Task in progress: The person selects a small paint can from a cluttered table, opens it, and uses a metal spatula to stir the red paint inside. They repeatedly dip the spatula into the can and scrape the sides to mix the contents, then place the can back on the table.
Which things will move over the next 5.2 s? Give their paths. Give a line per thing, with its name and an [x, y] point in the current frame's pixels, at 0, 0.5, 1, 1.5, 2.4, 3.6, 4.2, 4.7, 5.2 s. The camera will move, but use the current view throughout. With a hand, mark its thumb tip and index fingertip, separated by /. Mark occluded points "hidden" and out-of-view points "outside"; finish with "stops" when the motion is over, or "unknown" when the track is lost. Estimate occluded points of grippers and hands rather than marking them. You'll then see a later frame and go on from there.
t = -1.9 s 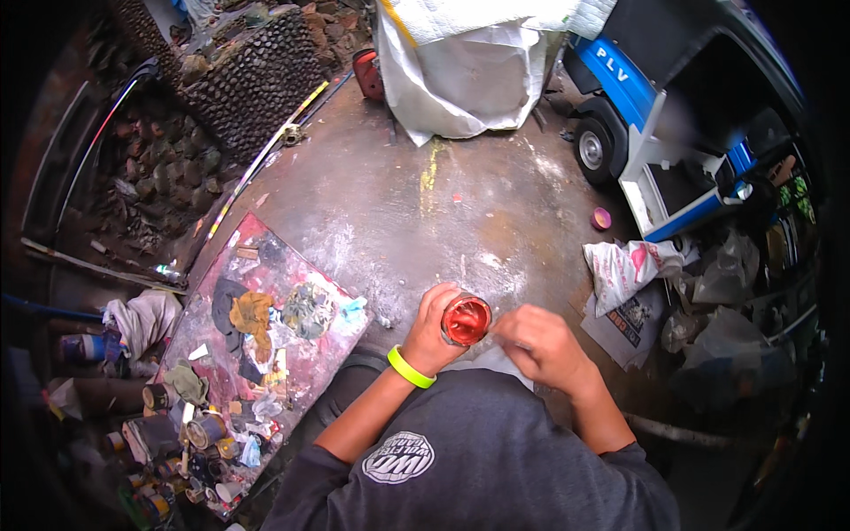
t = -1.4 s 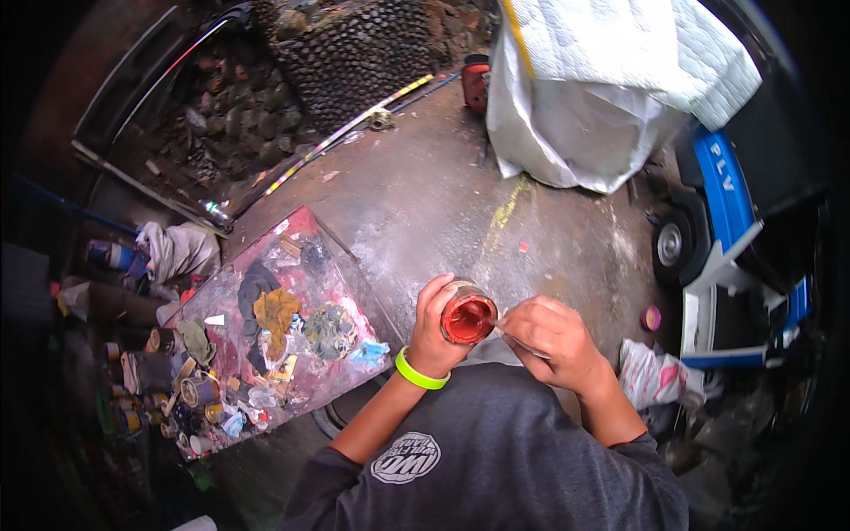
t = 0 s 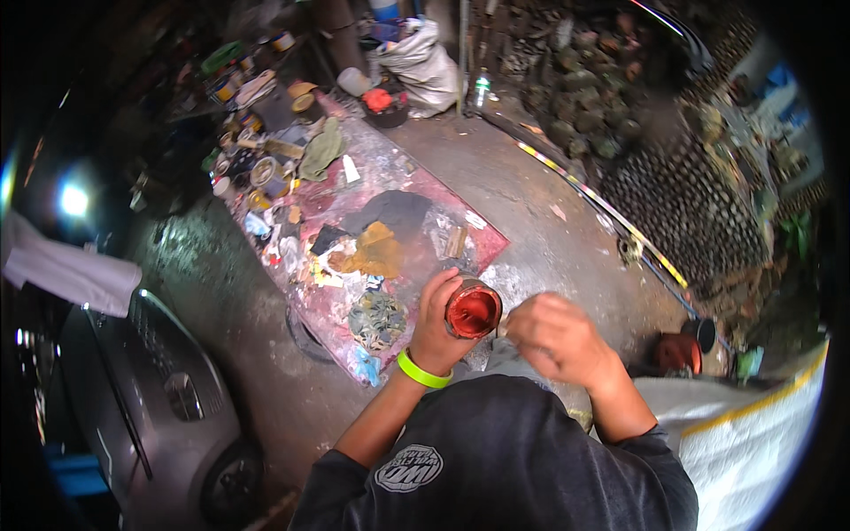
small open can of red paint: [473, 309] [480, 281] [449, 287] [452, 315] [365, 372] [410, 377] [408, 369] [412, 345] [406, 342]
flat metal spatula: [505, 331] [527, 268] [481, 261] [436, 248] [276, 368] [338, 370] [393, 371] [418, 355] [419, 359]
left hand: [487, 326]/[460, 279] [497, 293]/[459, 255] [467, 299]/[421, 271] [478, 337]/[436, 291] [405, 383]/[342, 354] [444, 387]/[388, 362] [434, 372]/[382, 356] [433, 351]/[384, 335] [430, 343]/[377, 333]
right hand: [518, 347]/[506, 329] [543, 289]/[525, 276] [488, 254]/[483, 244] [421, 195]/[414, 208] [212, 347]/[236, 359] [284, 354]/[303, 364] [398, 373]/[391, 367] [431, 355]/[410, 355] [425, 354]/[409, 352]

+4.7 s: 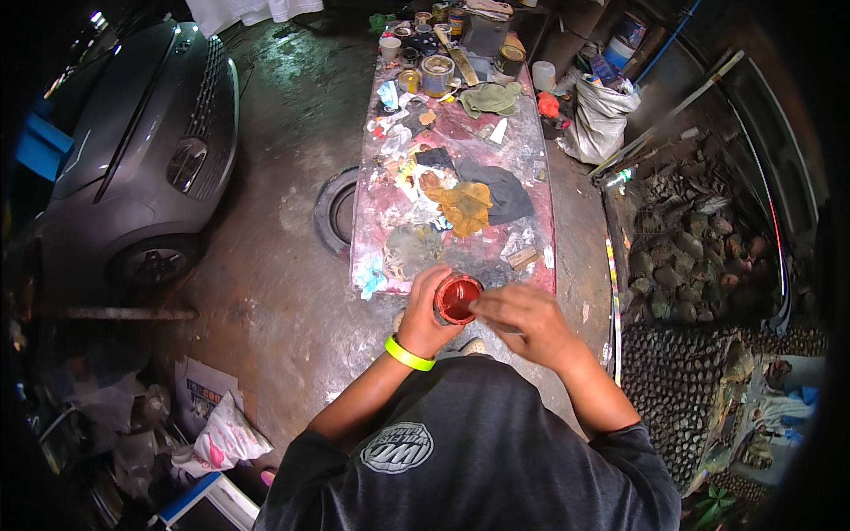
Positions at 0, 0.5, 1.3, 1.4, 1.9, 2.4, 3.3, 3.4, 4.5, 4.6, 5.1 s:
small open can of red paint: [458, 299] [459, 292] [449, 287] [452, 288] [455, 292] [460, 295] [469, 290] [469, 286] [556, 321] [565, 325] [579, 360]
flat metal spatula: [482, 312] [480, 316] [490, 299] [483, 316] [484, 321] [487, 317] [504, 292] [509, 281] [626, 273] [630, 274] [646, 355]
left hand: [465, 318]/[450, 271] [471, 311]/[449, 265] [468, 299]/[430, 261] [471, 300]/[434, 261] [472, 304]/[441, 261] [474, 313]/[450, 263] [476, 310]/[460, 259] [473, 302]/[456, 255] [545, 355]/[568, 297] [552, 359]/[581, 301] [560, 383]/[592, 350]
right hand: [489, 321]/[479, 306] [487, 317]/[481, 304] [491, 318]/[485, 303] [487, 317]/[485, 304] [483, 323]/[480, 312] [493, 322]/[488, 307] [505, 302]/[501, 284] [511, 288]/[512, 268] [654, 227]/[626, 245] [660, 228]/[635, 243] [679, 339]/[659, 339]

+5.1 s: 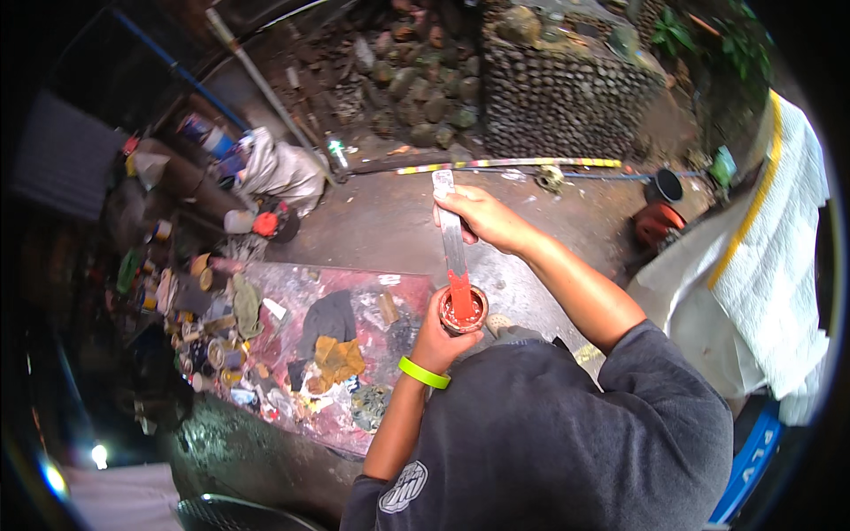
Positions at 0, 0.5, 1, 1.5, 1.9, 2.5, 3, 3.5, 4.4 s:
small open can of red paint: [462, 309] [481, 306] [409, 274] [308, 422] [365, 471] [394, 463] outside outside [173, 506]
flat metal spatula: [453, 244] [495, 242] [367, 202] [227, 398] [297, 481] [350, 481] outside outside [159, 508]
left hand: [481, 335]/[456, 288] [493, 331]/[477, 283] [437, 296]/[400, 252] [340, 419]/[284, 410] [392, 458]/[345, 473] [415, 451]/[376, 473] outside outside [177, 506]/[167, 506]
right hand: [436, 197]/[438, 222] [493, 195]/[488, 218] [331, 148]/[345, 180] [171, 377]/[191, 391] [243, 479]/[265, 482] [335, 489]/[349, 479] outside outside [162, 510]/[161, 510]

